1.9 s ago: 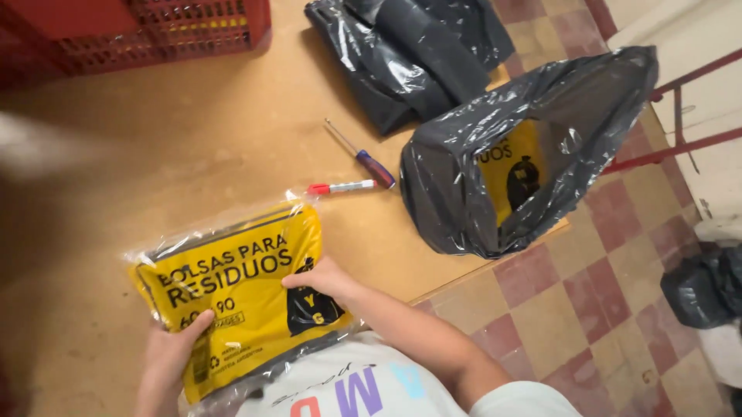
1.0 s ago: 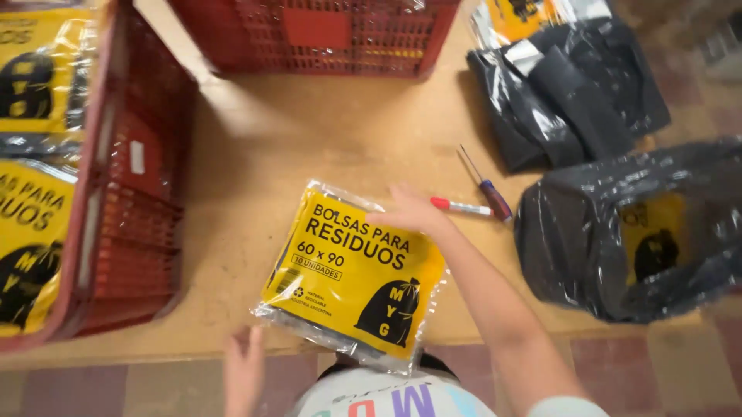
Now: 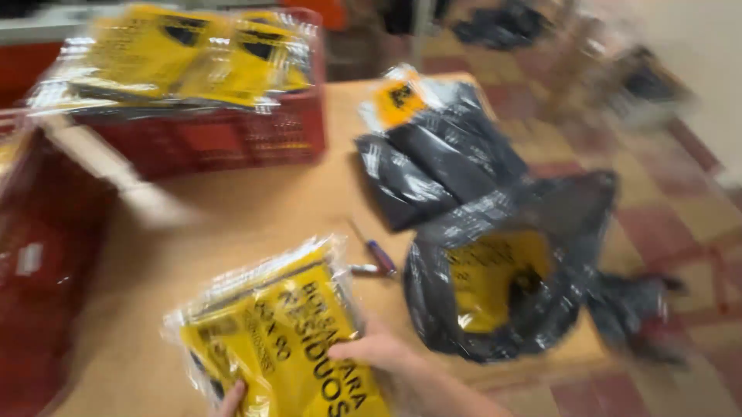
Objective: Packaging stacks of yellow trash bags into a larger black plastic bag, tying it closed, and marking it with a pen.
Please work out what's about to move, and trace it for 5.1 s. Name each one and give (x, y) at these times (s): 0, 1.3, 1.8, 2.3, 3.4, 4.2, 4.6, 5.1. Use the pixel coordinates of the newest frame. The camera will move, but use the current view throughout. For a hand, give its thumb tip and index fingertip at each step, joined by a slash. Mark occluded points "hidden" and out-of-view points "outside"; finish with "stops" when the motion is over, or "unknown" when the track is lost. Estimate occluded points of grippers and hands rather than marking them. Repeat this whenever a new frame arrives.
stack of yellow trash bag packs: (284, 342) (490, 303) (482, 280) (485, 275) (477, 281) (521, 279) (418, 309) (218, 360)
large black plastic bag: (504, 269) (504, 269) (464, 279) (472, 287) (478, 278) (504, 282) (422, 306) (231, 345)
left hand: (261, 365)/(264, 355) (432, 312)/(391, 279) (446, 378)/(455, 379) (409, 259)/(406, 266) (569, 314)/(552, 306) (464, 181)/(454, 194) (304, 236)/(292, 302) (106, 373)/(120, 387)
right hand: (328, 358)/(322, 304) (526, 324)/(522, 321) (508, 302)/(511, 299) (501, 302)/(522, 306) (567, 338)/(570, 345) (596, 321)/(600, 345) (537, 245)/(541, 284) (296, 285)/(329, 283)

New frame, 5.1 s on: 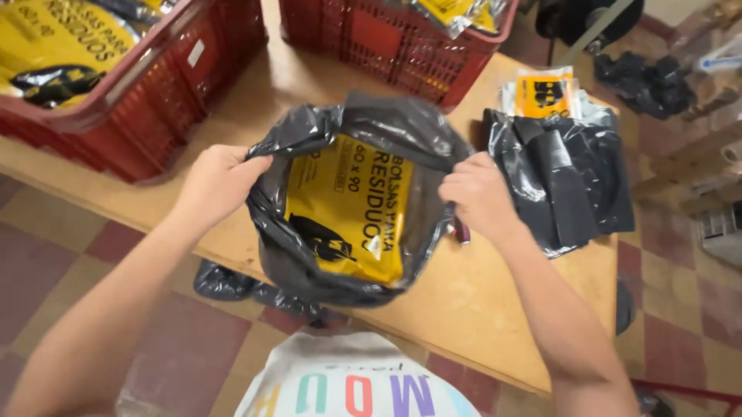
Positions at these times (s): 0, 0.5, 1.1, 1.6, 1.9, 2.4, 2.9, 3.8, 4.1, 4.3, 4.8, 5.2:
stack of yellow trash bag packs: (348, 208) (334, 205) (332, 210) (332, 232) (337, 223) (333, 227) (321, 214) hidden hidden hidden hidden hidden
large black plastic bag: (351, 206) (342, 208) (346, 208) (355, 216) (355, 218) (353, 215) (326, 209) (342, 232) (336, 225) (345, 231) (332, 230) (339, 228)
screwdriver with red and blue handle: (461, 229) (461, 229) (461, 229) (461, 229) (461, 229) (461, 229) (461, 229) (461, 229) (461, 229) (461, 229) (459, 198) (450, 198)
left hand: (266, 165)/(265, 183) (313, 296)/(310, 251) (301, 278)/(299, 273) (332, 173)/(328, 157) (337, 109)/(337, 114) (312, 88)/(314, 93) (211, 271)/(214, 248) (327, 191)/(337, 196) (335, 215)/(341, 193) (336, 228)/(344, 207) (312, 228)/(339, 209) (322, 217)/(339, 208)
right hand: (441, 188)/(459, 204) (407, 303)/(389, 275) (331, 271)/(303, 214) (310, 255)/(311, 199) (328, 220)/(321, 166) (351, 225)/(324, 171) (358, 309)/(381, 283) (346, 210)/(347, 202) (352, 220)/(347, 203) (350, 219)/(345, 210) (457, 211)/(459, 201) (477, 231)/(477, 230)

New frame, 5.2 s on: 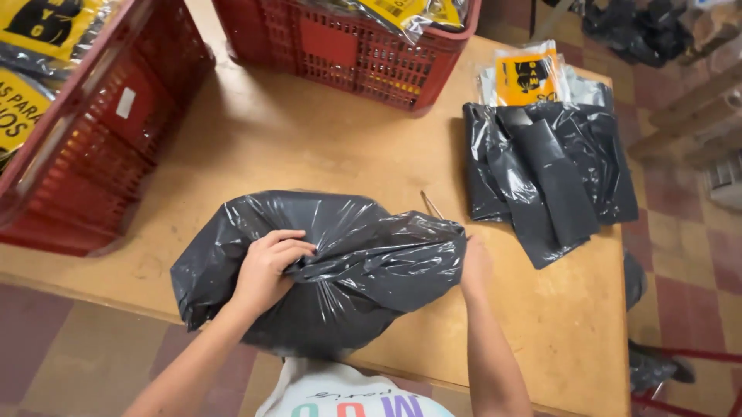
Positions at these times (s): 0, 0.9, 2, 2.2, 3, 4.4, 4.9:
large black plastic bag: (315, 272) (301, 282) (309, 274) (316, 274) (300, 272) (301, 228) (302, 238)
screwdriver with red and blue handle: (436, 211) (352, 318) (478, 246) stops
left hand: (293, 269)/(309, 259) (293, 260)/(308, 248) (302, 263)/(303, 251) (305, 265)/(309, 252) (282, 264)/(281, 266) (280, 252)/(276, 268) (286, 253)/(280, 268)
right hand: (467, 246)/(467, 243) (342, 290)/(346, 270) (415, 320)/(442, 251) (459, 278)/(462, 270) (338, 267)/(338, 266) (320, 235)/(329, 254) (323, 255)/(335, 270)

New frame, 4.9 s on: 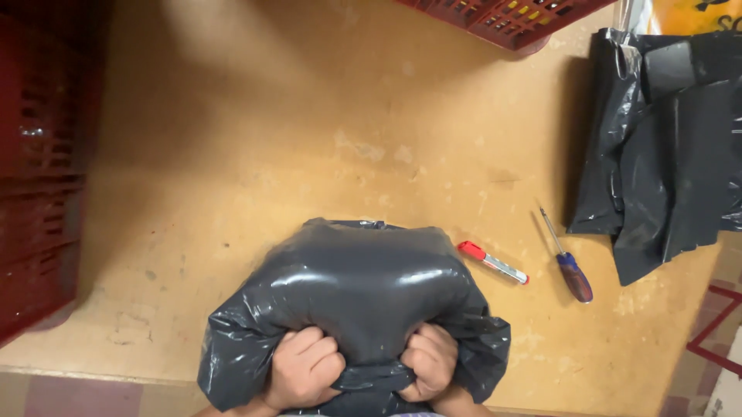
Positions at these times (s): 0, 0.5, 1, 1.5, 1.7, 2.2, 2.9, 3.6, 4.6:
large black plastic bag: (357, 319) (355, 358) (354, 346) (354, 356) (349, 356) (347, 348) (348, 338) (345, 348) (330, 361)
left hand: (347, 380)/(330, 367) (349, 378)/(337, 349) (197, 336)/(200, 322) (319, 342)/(311, 336) (316, 342)/(305, 335) (312, 341)/(282, 336) (313, 344)/(292, 337) (308, 354)/(244, 328) (288, 374)/(241, 389)
right hand: (401, 373)/(408, 364) (395, 353)/(409, 350) (390, 320)/(412, 331) (409, 369)/(413, 356) (412, 355)/(422, 347) (406, 355)/(418, 335) (412, 354)/(416, 335) (400, 318)/(457, 278) (403, 342)/(411, 374)

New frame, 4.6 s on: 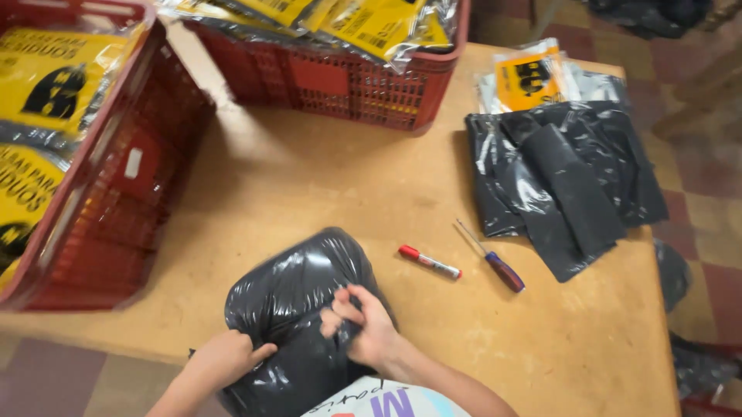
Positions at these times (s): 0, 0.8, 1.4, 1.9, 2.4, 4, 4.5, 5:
large black plastic bag: (301, 319) (292, 333) (287, 328) (261, 338) (263, 325) (279, 285) (275, 293) (269, 296)
left hand: (275, 347)/(240, 363) (362, 340)/(353, 374) (294, 362)/(276, 360) (241, 345)/(238, 333) (262, 330)/(271, 309) (280, 324)/(278, 324) (283, 334)/(280, 342) (225, 350)/(253, 359)
right hand: (346, 287)/(348, 302) (239, 354)/(257, 364) (255, 321)/(264, 334) (277, 350)/(290, 346) (284, 318)/(292, 321) (304, 313)/(317, 308) (355, 329)/(339, 300) (297, 309)/(320, 306)

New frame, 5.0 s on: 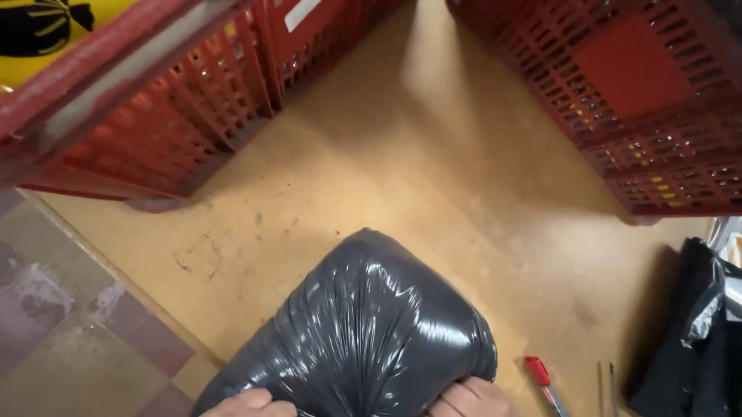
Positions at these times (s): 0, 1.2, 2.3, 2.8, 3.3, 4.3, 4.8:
large black plastic bag: (365, 347) outside outside outside (363, 412) outside outside
red and white marker pen: (550, 392) (550, 392) (550, 392) (550, 392) (550, 392) outside outside
left hand: (273, 407)/outside outside outside/(336, 416) (361, 395)/(357, 389) (338, 334)/(333, 333) outside outside
right hand: (407, 412)/outside (384, 414)/(376, 409) outside outside outside outside outside

